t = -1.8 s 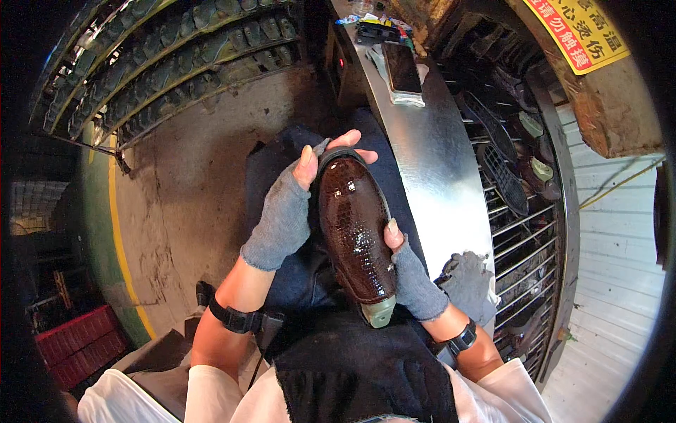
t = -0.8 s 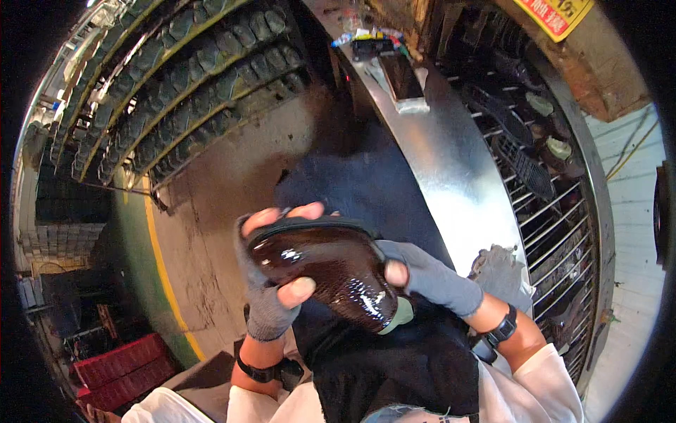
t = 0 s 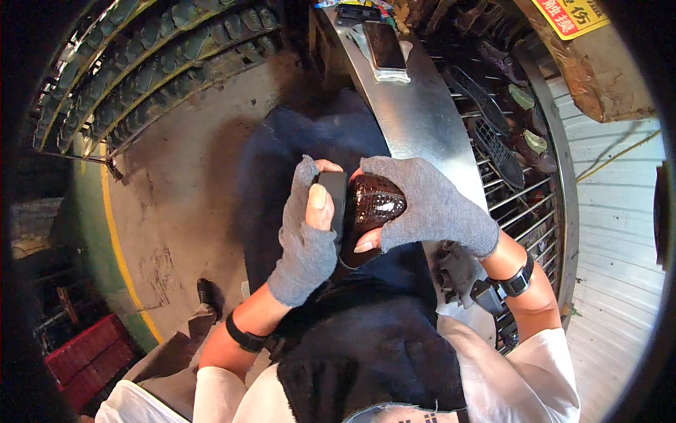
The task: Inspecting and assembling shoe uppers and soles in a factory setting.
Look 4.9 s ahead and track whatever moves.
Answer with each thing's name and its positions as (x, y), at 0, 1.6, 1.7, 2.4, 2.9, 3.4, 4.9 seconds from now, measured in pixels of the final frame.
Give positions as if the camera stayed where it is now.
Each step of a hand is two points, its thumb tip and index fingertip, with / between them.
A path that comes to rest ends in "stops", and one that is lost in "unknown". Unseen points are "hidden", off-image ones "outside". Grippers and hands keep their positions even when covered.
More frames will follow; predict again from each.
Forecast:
glossy brown shoe upper on green last: (374, 206) (324, 215) (318, 217) (351, 238) (346, 236) (556, 225) hidden
black rubber sole: (333, 206) (355, 192) (351, 197) (348, 167) (313, 235) hidden hidden
black rubber sole: (497, 152) (497, 152) (497, 152) (497, 152) (497, 152) (497, 152) (369, 126)
left hand: (320, 188)/(334, 172) (262, 165)/(315, 164) (255, 174)/(310, 168) (327, 242)/(302, 189) (313, 185)/(287, 134) (324, 162)/(330, 147) (404, 168)/(386, 111)
right hand: (365, 253)/(362, 188) (321, 366)/(318, 317) (323, 357)/(318, 318) (347, 243)/(355, 160) (375, 237)/(337, 234) (523, 245)/(537, 242) (533, 143)/(528, 140)

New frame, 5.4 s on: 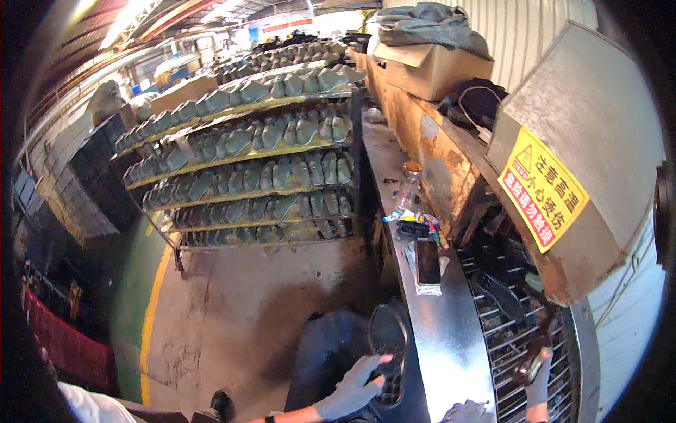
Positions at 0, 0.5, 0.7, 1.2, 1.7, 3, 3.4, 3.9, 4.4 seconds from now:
glossy brown shoe upper on green last: (531, 360) (377, 369) (387, 364) (432, 374) (376, 389) (342, 394) (414, 384) (390, 399) outside
black rubber sole: (388, 354) (385, 362) (383, 365) (380, 373) (356, 342) (326, 357) (374, 381) (360, 393) outside
left hand: (383, 379)/(388, 358) (365, 341)/(374, 329) (378, 337)/(389, 321) (383, 342)/(387, 331) (347, 327)/(378, 321) (320, 417)/(311, 343) (384, 374)/(390, 344) (378, 400)/(373, 373) (372, 395)/(376, 415)
right hand: (550, 350)/(538, 345) (409, 382)/(387, 373) (410, 382)/(384, 383) (456, 366)/(418, 372) (401, 379)/(365, 384) (407, 396)/(373, 400) (412, 395)/(415, 363) (374, 421)/(388, 378) outside/(394, 416)

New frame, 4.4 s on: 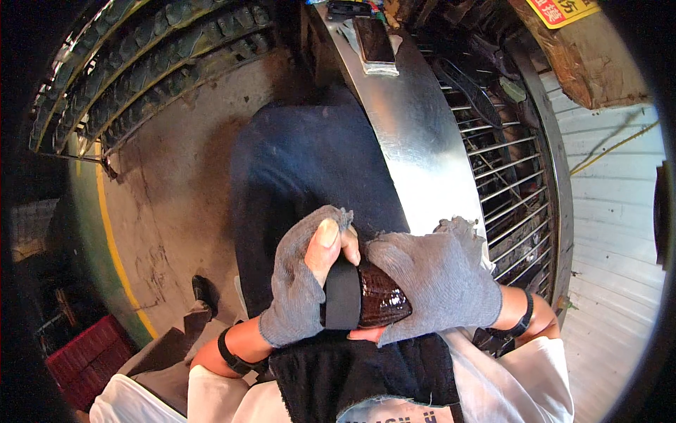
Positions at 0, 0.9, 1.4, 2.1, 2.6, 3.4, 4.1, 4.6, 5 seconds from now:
glossy brown shoe upper on green last: (382, 298) (320, 183) (327, 225) (339, 226) (366, 226) hidden hidden hidden hidden
black rubber sole: (341, 296) (363, 186) (332, 155) (308, 251) (330, 248) hidden hidden hidden hidden
glossy brown shoe upper on green last: (511, 92) (511, 92) (511, 92) (511, 92) (511, 92) (511, 92) (511, 92) (500, 100) (489, 162)
black rubber sole: (468, 92) (468, 92) (468, 92) (468, 92) (468, 92) (468, 92) (439, 199) (292, 166) (347, 193)
left hand: (329, 224)/(345, 258) (267, 141)/(301, 140) (251, 207)/(313, 173) (282, 112)/(324, 104) (358, 162)/(347, 111) (297, 155)/(309, 153) (422, 207)/(424, 150) (288, 184)/(281, 177) (342, 189)/(317, 158)
right hand: (374, 341)/(373, 253) (317, 364)/(310, 306) (342, 246)/(359, 163) (341, 213)/(310, 190) (373, 214)/(360, 213) (527, 228)/(539, 222) (467, 118)/(437, 103) (520, 120)/(509, 114) (515, 169)/(480, 161)

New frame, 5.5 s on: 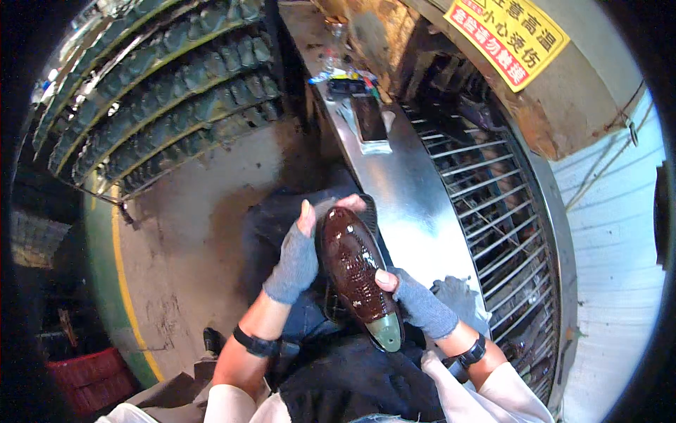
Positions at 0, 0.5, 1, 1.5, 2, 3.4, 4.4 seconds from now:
glossy brown shoe upper on green last: (357, 270) (352, 263) (329, 279) (329, 295) (291, 308) (368, 344) (315, 279)
black rubber sole: (359, 227) (304, 238) (301, 220) (301, 247) (275, 267) (334, 341) (340, 267)
left hand: (320, 204)/(348, 195) (279, 190)/(312, 176) (271, 210)/(317, 198) (331, 304)/(313, 227) (264, 344)/(226, 242) (323, 293)/(342, 313) (270, 239)/(326, 242)
right hand: (379, 272)/(354, 284) (380, 245)/(344, 256) (348, 273)/(326, 278) (349, 289)/(327, 302) (351, 307)/(332, 283) (365, 380)/(366, 312) (316, 405)/(314, 366)

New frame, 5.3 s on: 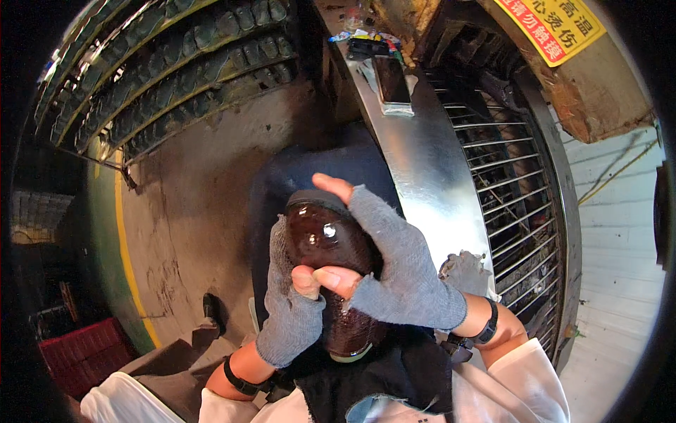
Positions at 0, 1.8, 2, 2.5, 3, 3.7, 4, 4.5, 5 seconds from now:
glossy brown shoe upper on green last: hidden hidden hidden hidden (506, 91) (493, 157) (453, 175) (382, 215) (370, 215)
black rubber sole: hidden (474, 98) (466, 86) (446, 139) (248, 227) (357, 216) (361, 218) (339, 218) (347, 251)
left hand: (314, 267)/(304, 219) (329, 193)/(339, 193) (310, 203)/(320, 200) (446, 212)/(421, 161) (259, 265)/(268, 249) (357, 219)/(354, 205) (357, 185)/(353, 153) (350, 162)/(340, 147) (326, 187)/(342, 148)
right hand: (328, 278)/(333, 177) (491, 171)/(499, 161) (461, 112)/(469, 113) (459, 98)/(435, 120) (476, 83)/(478, 66) (491, 165)/(494, 156) (461, 213)/(465, 169) (411, 223)/(375, 232) (375, 258)/(396, 228)

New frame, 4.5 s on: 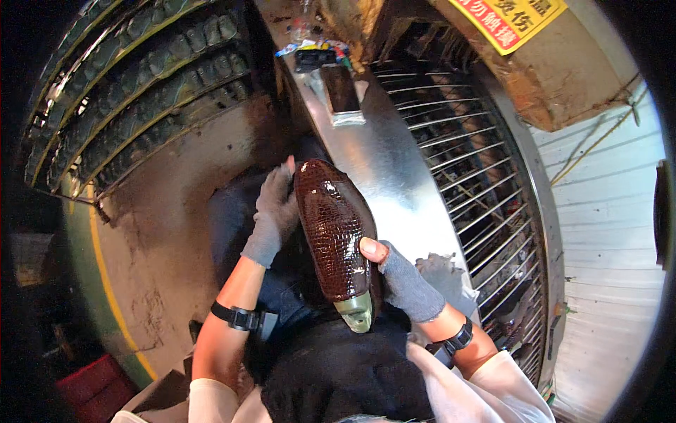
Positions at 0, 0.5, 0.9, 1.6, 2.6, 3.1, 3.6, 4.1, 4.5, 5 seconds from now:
glossy brown shoe upper on green last: (336, 235) (320, 239) (305, 266) (367, 229) (302, 259) (295, 287) (244, 302) (281, 320) (291, 322) (294, 309)
black rubber sole: (301, 238) (305, 275) (305, 275) (301, 239) (275, 190) (270, 231) (223, 250) (255, 260) (262, 262) (267, 244)
left hand: (304, 182)/(294, 166) (269, 222)/(287, 175) (293, 262)/(281, 213) (289, 185)/(305, 174) (235, 187)/(287, 168) (295, 291)/(272, 209) (207, 349)/(146, 247) (249, 334)/(241, 242) (259, 332)/(264, 245) (256, 321)/(261, 211)
right hand: (364, 241)/(332, 251) (332, 279)/(352, 245) (317, 311)/(346, 265) (395, 211)/(354, 224) (333, 235)/(302, 248) (319, 270)/(300, 284) (336, 295)/(315, 290) (283, 282)/(282, 260) (297, 280)/(292, 259) (303, 321)/(283, 239)

